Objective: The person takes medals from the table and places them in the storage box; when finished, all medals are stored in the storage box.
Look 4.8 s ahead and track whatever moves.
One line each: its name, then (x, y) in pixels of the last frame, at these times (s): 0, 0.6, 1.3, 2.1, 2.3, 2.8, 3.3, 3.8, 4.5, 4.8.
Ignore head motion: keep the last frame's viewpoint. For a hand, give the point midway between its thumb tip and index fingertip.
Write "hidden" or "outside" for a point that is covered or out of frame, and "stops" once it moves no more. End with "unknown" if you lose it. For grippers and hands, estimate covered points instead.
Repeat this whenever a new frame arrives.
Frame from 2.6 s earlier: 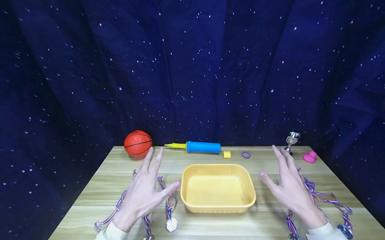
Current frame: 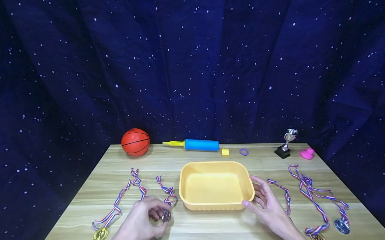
small silver medal with striped ribbon: (166, 216) (166, 202) (170, 187) (185, 148) (191, 141) (214, 144) (229, 155) (235, 170) (231, 189) (232, 193)
left hand: (166, 215) (164, 202) (166, 185) (184, 149) (190, 142) (211, 144) (227, 153) (231, 170) (228, 188) (229, 186)

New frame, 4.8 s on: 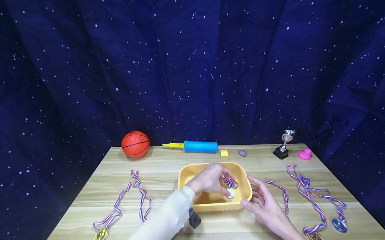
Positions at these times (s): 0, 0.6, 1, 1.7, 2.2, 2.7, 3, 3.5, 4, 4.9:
small silver medal with striped ribbon: (148, 238) (148, 238) (148, 238) (148, 238) (148, 238) (148, 238) (146, 238) (148, 237) (147, 225) (151, 173)
left hand: (228, 186) (221, 156) (199, 151) (163, 184) (155, 214) (149, 230) (146, 233) (148, 233) (148, 221) (149, 171)

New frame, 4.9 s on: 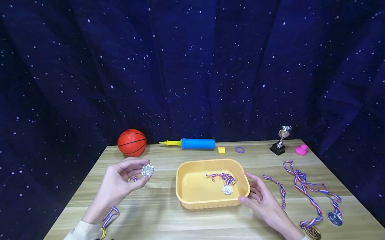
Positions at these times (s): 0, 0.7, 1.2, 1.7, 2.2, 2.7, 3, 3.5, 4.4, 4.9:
small silver medal with striped ribbon: (147, 171) (159, 130) (181, 106) (207, 122) (214, 150) (214, 175) (214, 183) (214, 196) stops
left hand: (146, 170) (157, 132) (179, 108) (203, 123) (211, 150) (211, 174) (212, 181) (211, 184) (187, 174) (144, 191)

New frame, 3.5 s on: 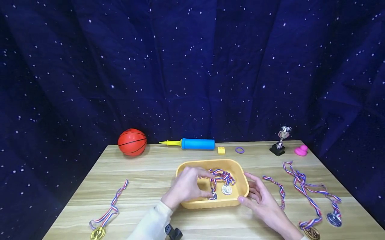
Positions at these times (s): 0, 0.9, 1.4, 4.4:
gold medal with striped ribbon: (98, 233) (98, 233) hidden (106, 233)
left hand: (210, 184) (187, 174) (143, 190) (105, 229)

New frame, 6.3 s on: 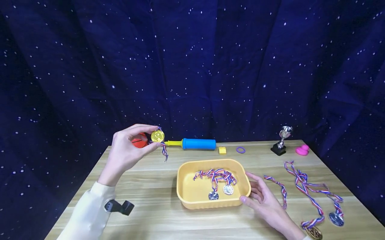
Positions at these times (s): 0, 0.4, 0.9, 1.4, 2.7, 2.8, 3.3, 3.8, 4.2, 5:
gold medal with striped ribbon: (158, 137) (173, 126) (189, 134) (199, 150) (203, 192) (203, 193) stops
left hand: (157, 136) (171, 127) (187, 135) (197, 150) (202, 180) (201, 180) (191, 175) (181, 181) stops
right hand: (238, 183) (238, 183) (238, 183) (239, 183) (238, 183) (238, 183) (238, 183) (238, 183) (238, 183) (269, 167)

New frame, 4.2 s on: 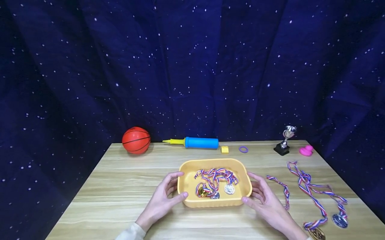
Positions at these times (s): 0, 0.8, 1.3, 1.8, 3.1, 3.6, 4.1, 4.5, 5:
large silver medal with striped ribbon: (340, 221) (340, 221) (340, 221) (340, 221) hidden hidden (337, 214) (335, 203) (338, 173)
right hand: (240, 183) (272, 167) (312, 178) (333, 196) unknown

